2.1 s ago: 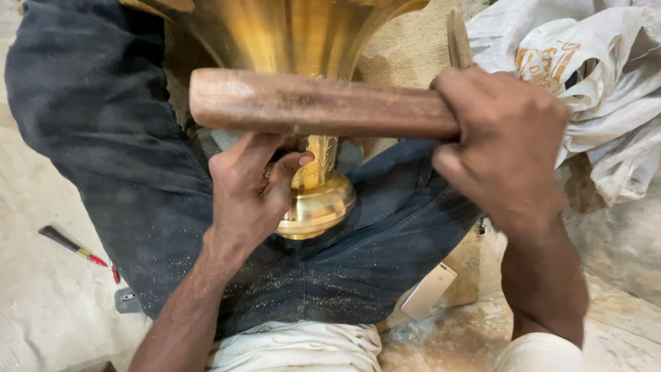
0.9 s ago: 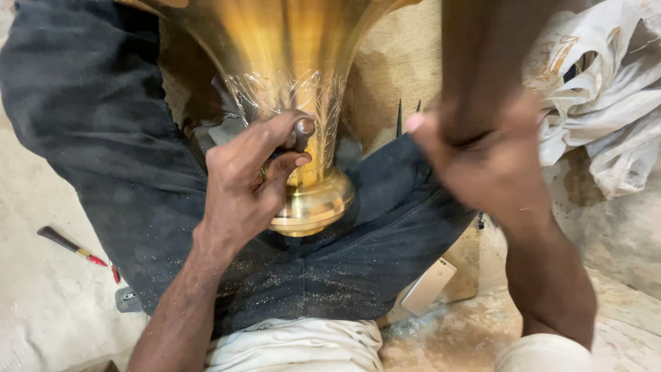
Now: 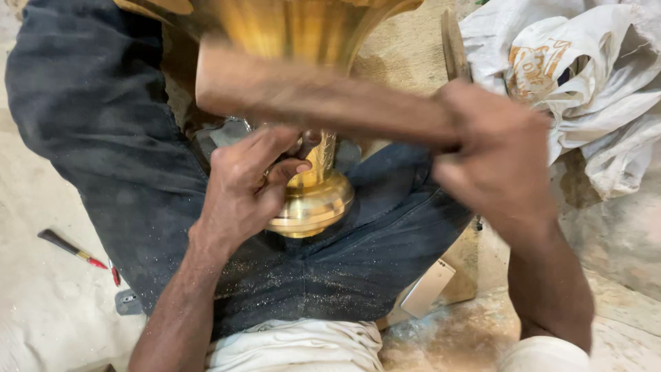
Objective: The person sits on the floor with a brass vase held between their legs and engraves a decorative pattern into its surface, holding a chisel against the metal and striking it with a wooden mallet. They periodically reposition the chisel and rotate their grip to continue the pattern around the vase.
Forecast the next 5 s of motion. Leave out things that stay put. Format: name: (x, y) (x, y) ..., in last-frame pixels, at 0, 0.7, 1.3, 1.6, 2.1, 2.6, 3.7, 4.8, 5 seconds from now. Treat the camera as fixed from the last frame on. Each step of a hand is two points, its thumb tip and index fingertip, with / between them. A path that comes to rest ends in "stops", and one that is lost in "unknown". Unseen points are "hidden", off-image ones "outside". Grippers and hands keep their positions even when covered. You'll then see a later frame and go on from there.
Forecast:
wooden mallet: (346, 101) (392, 88) (327, 102) (327, 89) (343, 106) (360, 101) (376, 106) (342, 126) (437, 75)
steel engraving chisel: (307, 145) (301, 140) (302, 143) (307, 139) (309, 142) (315, 139) (327, 143) (310, 155) (313, 151)
left hand: (284, 161)/(307, 129) (310, 156)/(306, 122) (305, 155)/(303, 125) (307, 157)/(303, 122) (313, 157)/(310, 122) (312, 157)/(313, 122) (318, 166)/(323, 128) (315, 164)/(306, 147) (317, 166)/(311, 143)
right hand: (442, 147)/(439, 115) (384, 181)/(417, 140) (449, 126)/(436, 96) (438, 136)/(437, 106) (461, 138)/(454, 124) (456, 165)/(446, 124) (464, 177)/(464, 135) (458, 143)/(458, 126) (434, 153)/(455, 128)

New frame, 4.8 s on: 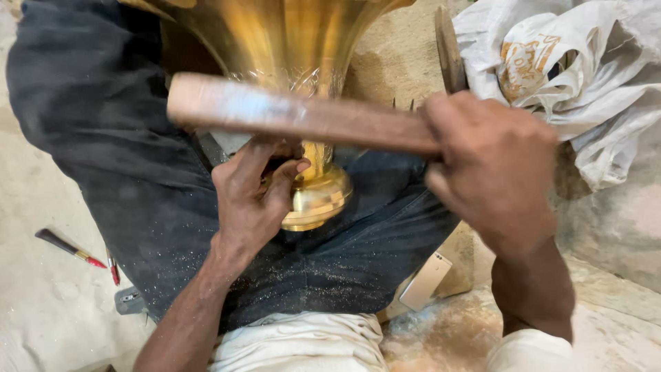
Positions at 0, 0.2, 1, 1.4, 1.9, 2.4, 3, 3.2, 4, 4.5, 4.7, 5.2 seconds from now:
wooden mallet: (325, 119) (417, 65) (460, 62) (340, 119) (338, 130) (346, 145) outside outside (315, 113) (331, 124) (345, 121) (365, 126)
steel engraving chisel: (294, 149) (297, 145) (299, 146) (299, 152) (300, 156) (276, 151) (246, 144) (238, 139) (297, 156) (305, 158) (307, 156) (307, 151)
left hand: (299, 159)/(289, 141) (302, 160)/(295, 136) (299, 163)/(296, 135) (300, 162)/(298, 138) (291, 165)/(302, 134) (301, 171)/(299, 148) (275, 152)/(227, 125) (263, 141)/(209, 110) (307, 172)/(302, 155) (313, 172)/(312, 149) (311, 168)/(311, 142) (312, 164)/(313, 144)
right hand: (441, 134)/(440, 117) (417, 143)/(437, 118) (419, 137)/(440, 122) (454, 147)/(443, 125) (451, 163)/(443, 136) (460, 169)/(449, 132) outside outside (411, 136)/(420, 103) (449, 130)/(432, 98) (455, 142)/(436, 99) (463, 157)/(450, 116)

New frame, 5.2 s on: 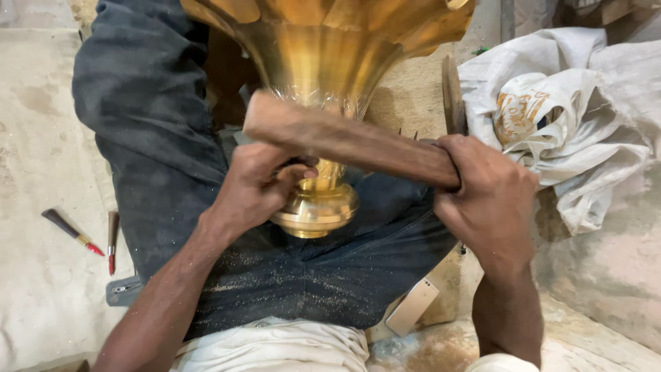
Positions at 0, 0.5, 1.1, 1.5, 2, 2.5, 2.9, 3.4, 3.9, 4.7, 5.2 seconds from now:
wooden mallet: (364, 146) (406, 96) (362, 137) (448, 95) (391, 118) (379, 137) (452, 106) (490, 79) (407, 122) (380, 153) (386, 162)
steel engraving chisel: (310, 161) (324, 154) (321, 158) (327, 151) (328, 152) (323, 157) (326, 154) (328, 157) stops
left hand: (312, 173)/(316, 155) (323, 171)/(326, 139) (318, 167)/(326, 138) (317, 167)/(325, 144) (316, 167)/(327, 143) (318, 166)/(327, 139) (301, 169)/(328, 146) (304, 169)/(332, 142) (316, 172)/(335, 149) (315, 172)/(333, 147) (321, 170)/(330, 160)
right hand: (446, 183)/(438, 146) (416, 159)/(436, 135) (453, 158)/(447, 144) (440, 158)/(463, 137) (447, 172)/(449, 136) (451, 172)/(448, 138) (429, 171)/(449, 153) (435, 170)/(447, 168) (442, 186)/(448, 154) (457, 198)/(454, 163) (461, 200)/(456, 163)

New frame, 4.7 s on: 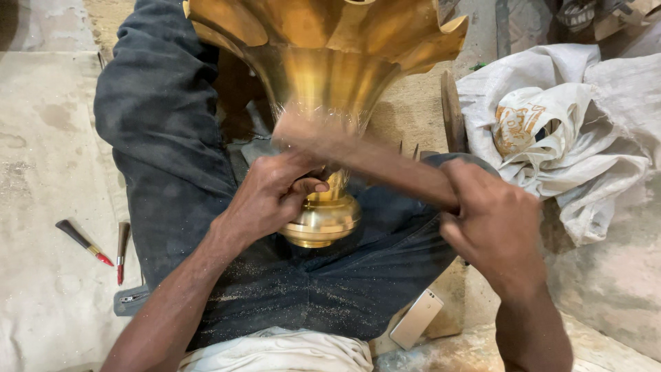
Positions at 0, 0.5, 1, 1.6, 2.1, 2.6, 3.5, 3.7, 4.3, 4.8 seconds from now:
wooden mallet: (377, 163) (383, 172) (400, 119) (372, 161) (378, 162) (376, 157) (371, 154) (368, 153) (419, 119) (438, 115)
left hand: (314, 182)/(331, 158) (320, 180)/(329, 171) (325, 184)/(331, 157) (325, 186)/(328, 169) (322, 185)/(325, 169) (323, 182)/(328, 164) (322, 183)/(321, 170) (322, 180)/(325, 158) stops
right hand: (453, 206)/(450, 172) (457, 209)/(451, 172) (411, 173)/(424, 151) (448, 198)/(443, 161) (455, 198)/(448, 167) (447, 198)/(442, 153) (452, 190)/(444, 155) (449, 190)/(446, 169) (416, 180)/(437, 164) (421, 183)/(435, 165)

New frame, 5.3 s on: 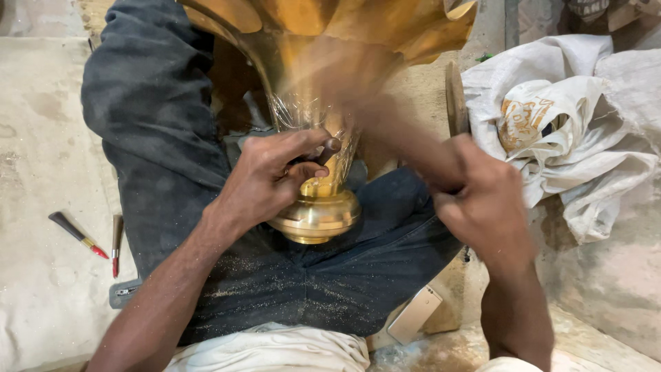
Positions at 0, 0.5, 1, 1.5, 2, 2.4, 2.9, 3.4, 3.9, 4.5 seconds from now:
wooden mallet: (390, 119) (377, 144) (381, 144) (384, 134) (389, 129) (375, 135) (370, 132) (457, 113) (477, 84) (479, 96)
steel engraving chisel: (326, 152) (321, 157) (320, 157) (320, 153) (321, 149) (320, 151) (319, 150) (324, 142) (323, 140) (319, 139)
left hand: (326, 172)/(328, 145) (323, 170)/(328, 143) (324, 170)/(326, 147) (324, 167)/(326, 140) (323, 167)/(326, 138) (322, 166)/(321, 143) (320, 162)/(326, 136) (320, 162)/(324, 135) (319, 159)/(327, 129) (314, 156)/(320, 130)
right hand: (441, 187)/(447, 152) (449, 185)/(447, 148) (446, 182)/(449, 141) (456, 172)/(457, 139) (445, 172)/(452, 136) (457, 180)/(452, 148) (451, 169)/(451, 155) (429, 155)/(449, 137) (434, 150)/(454, 132) (443, 154)/(461, 139)

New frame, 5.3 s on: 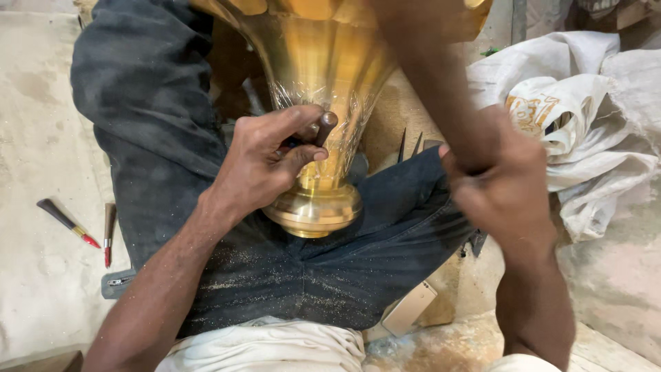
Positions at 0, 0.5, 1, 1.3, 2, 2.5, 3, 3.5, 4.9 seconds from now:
wooden mallet: (436, 72) (417, 79) (500, 64) (475, 66) (452, 69) (400, 60) (288, 55) (320, 66) (324, 49)
steel engraving chisel: (323, 129) (252, 89) (267, 105) (271, 105) (278, 105) (283, 104) (287, 116) (291, 117) (294, 113)
left hand: (323, 154)/(325, 121) (273, 114)/(252, 74) (298, 137)/(280, 85) outside/(440, 300) outside/(438, 357) (308, 127)/(293, 99) (314, 131)/(292, 106) (312, 125)/(296, 110) (313, 129)/(301, 101)
right hand: (464, 167)/(461, 135) (377, 172)/(405, 141) (417, 127)/(453, 116) (404, 130)/(436, 117) (393, 133)/(424, 117) (393, 131)/(431, 110) (404, 88)/(414, 65) (432, 70)/(429, 44) (440, 85)/(442, 67)

